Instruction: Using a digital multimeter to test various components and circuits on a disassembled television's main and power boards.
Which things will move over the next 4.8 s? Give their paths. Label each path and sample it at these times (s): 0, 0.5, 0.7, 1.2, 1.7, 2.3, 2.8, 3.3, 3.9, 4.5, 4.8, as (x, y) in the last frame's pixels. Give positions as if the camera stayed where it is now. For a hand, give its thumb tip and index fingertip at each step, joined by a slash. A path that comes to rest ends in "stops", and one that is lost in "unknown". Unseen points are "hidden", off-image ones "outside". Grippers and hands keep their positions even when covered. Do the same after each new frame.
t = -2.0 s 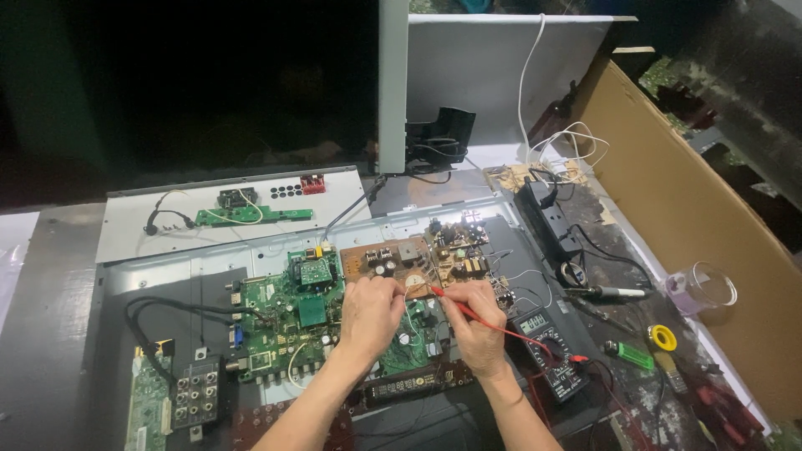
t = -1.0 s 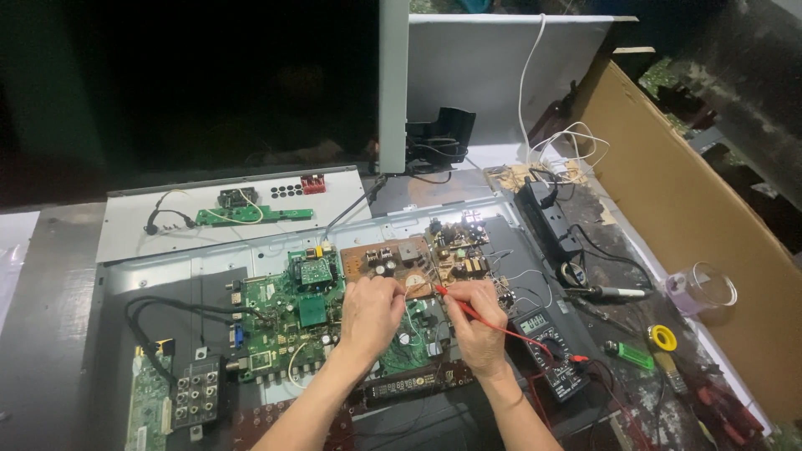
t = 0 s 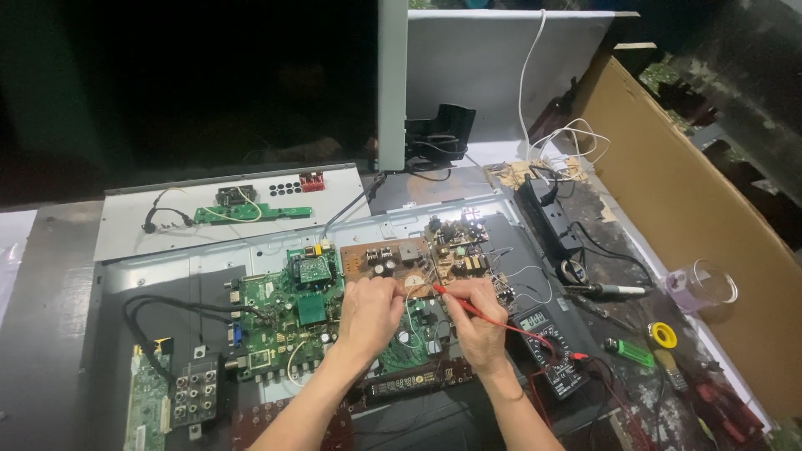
left hand: (397, 294)/(401, 306) (399, 277)/(385, 258) (395, 281)/(387, 254) (394, 276)/(387, 268) (408, 285)/(407, 285) (411, 302)/(407, 300) (407, 299)/(405, 305) stops

